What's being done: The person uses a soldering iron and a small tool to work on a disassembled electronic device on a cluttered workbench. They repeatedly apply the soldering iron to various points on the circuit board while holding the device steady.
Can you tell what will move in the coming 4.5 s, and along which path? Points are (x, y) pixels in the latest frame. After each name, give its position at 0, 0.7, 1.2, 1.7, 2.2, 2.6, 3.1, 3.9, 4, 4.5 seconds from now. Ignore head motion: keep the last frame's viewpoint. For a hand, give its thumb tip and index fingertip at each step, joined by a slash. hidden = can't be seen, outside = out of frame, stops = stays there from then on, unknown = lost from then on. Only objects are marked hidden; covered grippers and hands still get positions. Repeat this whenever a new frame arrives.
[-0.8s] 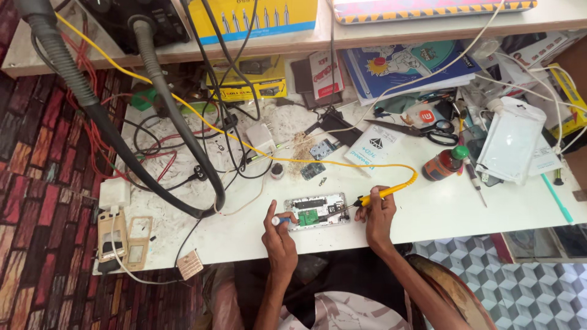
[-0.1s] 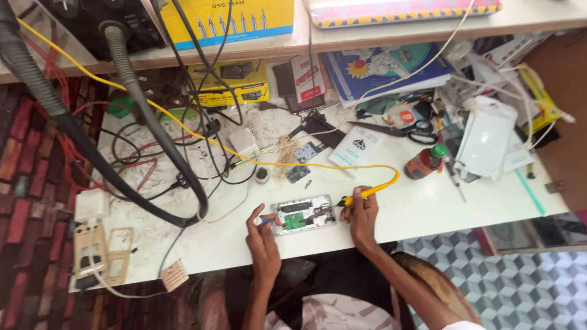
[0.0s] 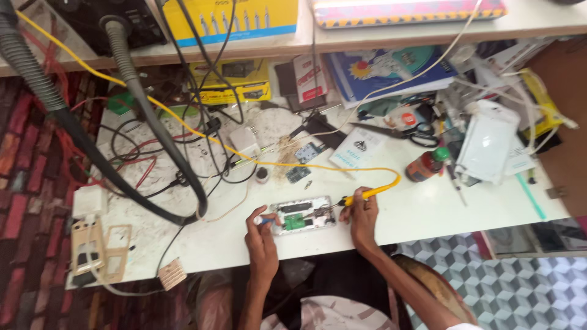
left hand: (266, 220)/(265, 206) (264, 225)/(262, 213) stops

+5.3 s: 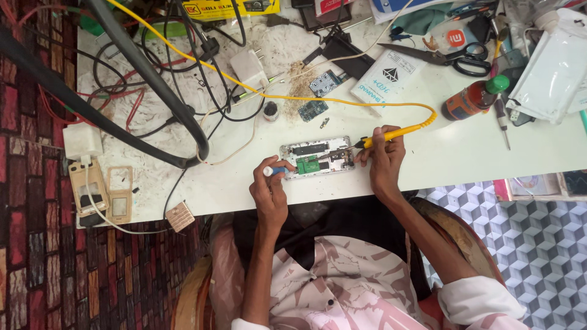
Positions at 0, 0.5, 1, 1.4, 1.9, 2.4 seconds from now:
yellow soldering iron: (372, 141) (373, 143) (374, 147) (385, 146) (380, 151) (376, 150)
left hand: (277, 170)/(275, 158) (279, 169)/(277, 156) (283, 169)/(282, 157) (284, 170)/(282, 156) (283, 176)/(284, 167) (282, 177)/(283, 169)
right hand: (378, 127)/(375, 131) (380, 129)/(379, 132) (368, 140)/(373, 145) (397, 136)/(388, 139) (391, 142)/(384, 144) (387, 139)/(382, 142)

